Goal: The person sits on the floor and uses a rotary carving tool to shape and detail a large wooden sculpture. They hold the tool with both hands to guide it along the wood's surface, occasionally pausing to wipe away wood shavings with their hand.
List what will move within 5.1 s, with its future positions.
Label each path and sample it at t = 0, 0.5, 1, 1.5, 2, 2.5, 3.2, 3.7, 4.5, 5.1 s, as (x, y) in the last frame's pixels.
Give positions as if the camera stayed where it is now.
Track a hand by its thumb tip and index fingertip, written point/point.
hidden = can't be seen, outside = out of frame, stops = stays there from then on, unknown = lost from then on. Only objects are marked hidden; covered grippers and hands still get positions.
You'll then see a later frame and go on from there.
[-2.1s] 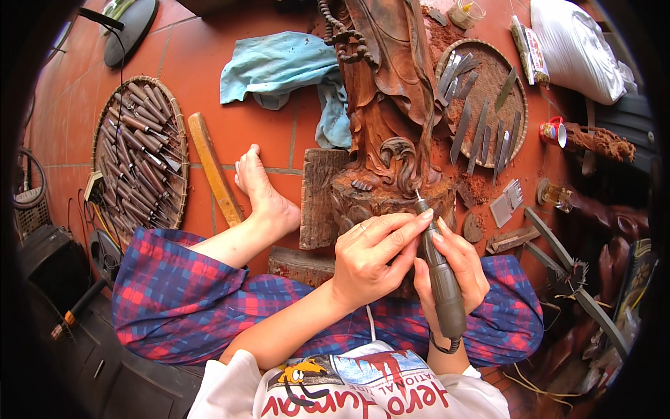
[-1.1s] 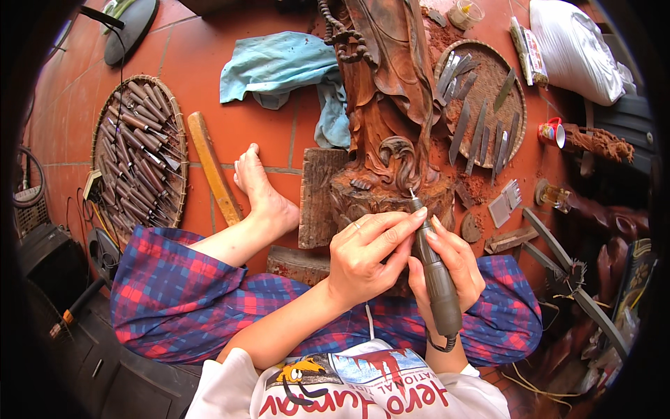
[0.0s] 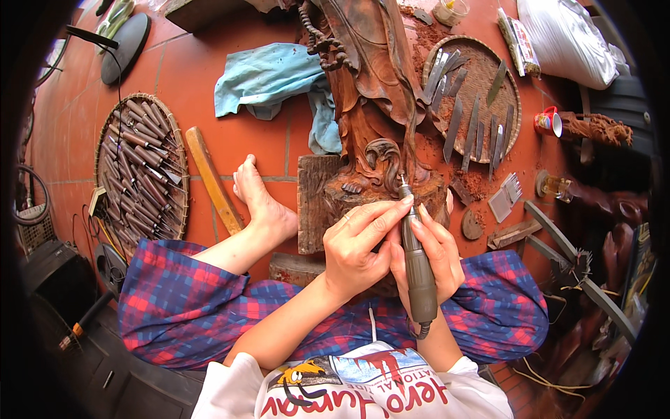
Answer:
dark gray rotary carving tool: (417, 264) (420, 265) (419, 271) (427, 263) (430, 262) (428, 276) (456, 272) (511, 227) (486, 212) (486, 209)
left hand: (392, 225)/(408, 200) (397, 226)/(410, 199) (390, 235)/(402, 207) (394, 232)/(406, 200) (397, 232)/(407, 198) (396, 242)/(407, 216) (411, 245)/(427, 221) (429, 266)/(446, 249) (441, 280)/(453, 229) (440, 273)/(456, 222)
right hand: (392, 241)/(416, 219) (394, 242)/(417, 219) (393, 255)/(411, 228) (398, 246)/(417, 219) (400, 245)/(419, 217) (400, 264)/(418, 236) (431, 268)/(444, 235) (489, 221)/(490, 199) (430, 200)/(448, 193) (432, 196)/(450, 190)

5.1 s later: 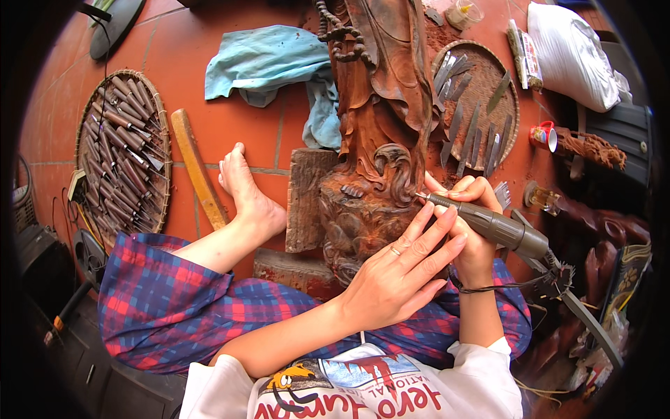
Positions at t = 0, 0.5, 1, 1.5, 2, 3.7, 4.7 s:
dark gray rotary carving tool: (490, 225) (491, 226) (493, 226) (492, 224) (494, 213) (499, 207) (500, 211)
left hand: (437, 283)/(460, 236) (432, 282)/(461, 237) (435, 284)/(461, 239) (436, 282)/(461, 238) (440, 274)/(470, 229) (429, 283)/(449, 266) (427, 282)/(445, 268)
right hand: (437, 207)/(456, 202) (437, 208)/(456, 203) (439, 210)/(456, 203) (438, 206)/(455, 203) (444, 194)/(461, 190) (439, 193)/(458, 188) (439, 201)/(457, 195)

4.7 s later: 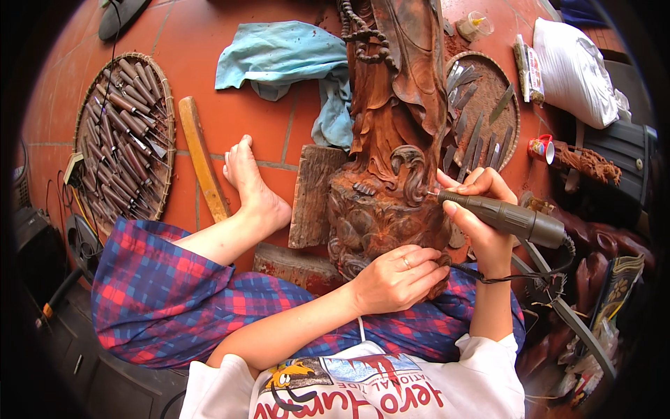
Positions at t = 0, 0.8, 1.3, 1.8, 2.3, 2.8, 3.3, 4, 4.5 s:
dark gray rotary carving tool: (504, 215) (504, 210) (504, 197) (505, 199) (501, 245) (422, 293) (374, 291) (356, 267) (348, 255)
right hand: (447, 202)/(465, 198) (447, 198)/(465, 192) (451, 183)/(468, 178) (456, 186)/(470, 178) (459, 213)/(475, 202) (397, 270)/(439, 263) (331, 325)/(358, 303) (314, 306)/(342, 283) (311, 296)/(336, 275)

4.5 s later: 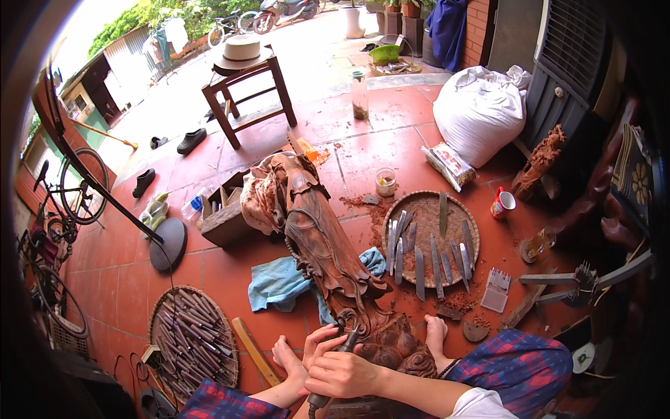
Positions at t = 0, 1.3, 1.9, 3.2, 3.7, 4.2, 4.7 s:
dark gray rotary carving tool: (332, 373) (341, 374) (338, 363) (336, 357) (337, 358) (339, 356) (371, 397)
left hand: (358, 348)/(342, 341) (372, 351)/(355, 334) (277, 328)/(343, 314) (275, 324)/(342, 314) (343, 343)/(349, 321) (343, 337)/(346, 320) (378, 366)/(368, 356)
right hand: (308, 391)/(319, 380) (315, 382)/(323, 378) (312, 370)/(322, 366) (315, 365)/(322, 360) (314, 369)/(321, 364) (311, 369)/(325, 362) (345, 402)/(353, 399)

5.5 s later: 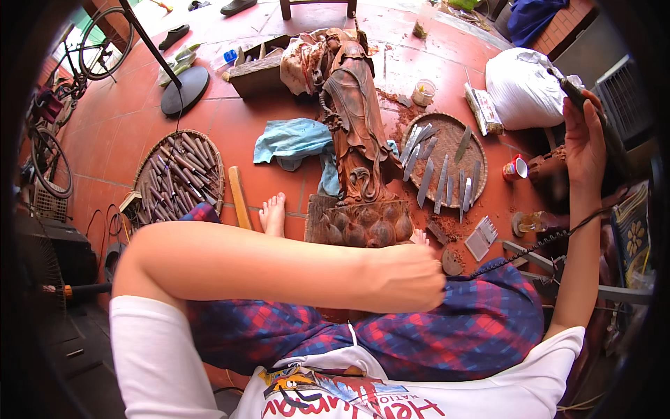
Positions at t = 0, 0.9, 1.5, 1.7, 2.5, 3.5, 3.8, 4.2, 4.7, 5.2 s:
dark gray rotary carving tool: (595, 124) (432, 151) (428, 161) (430, 166) (422, 162) (425, 164) (422, 163) (425, 166) (420, 168) (424, 161)
left hand: (409, 299)/(412, 291) (403, 270)/(436, 239) (455, 222)/(452, 175) (455, 215)/(451, 167) (436, 202)/(427, 154) (433, 211)/(424, 163) (438, 205)/(423, 161) (436, 207)/(423, 163) unknown
right hand: (590, 109)/(581, 87) (403, 163)/(408, 153) (395, 170)/(403, 161) (395, 169)/(400, 160) (388, 167)/(394, 160) (389, 174)/(397, 169) (390, 169)/(396, 167) (390, 174)/(397, 169) (389, 174)/(394, 169) (392, 171)/(398, 164)

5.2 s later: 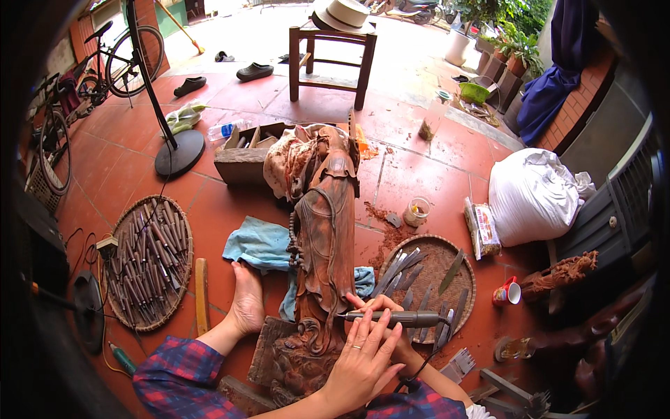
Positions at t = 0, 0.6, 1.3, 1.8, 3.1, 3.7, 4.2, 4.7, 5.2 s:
dark gray rotary carving tool: (397, 318) (402, 319) (403, 320) (404, 321) (402, 322) (398, 322) (410, 333) (422, 345) (424, 348)
left hand: (404, 366)/(400, 327) outside (435, 164)/(427, 127) (438, 171)/(433, 128) (449, 181)/(434, 138) (442, 187)/(424, 146) (550, 285)/(603, 214) (373, 401)/(380, 389) (371, 400)/(377, 389)
right hand: (360, 321)/(369, 314) (362, 319)/(370, 314) (370, 316)/(378, 311) (371, 318)/(378, 312) (367, 319)/(373, 314) (365, 318)/(373, 312) (375, 323)/(379, 318) (386, 336)/(397, 332) (388, 338)/(399, 333)

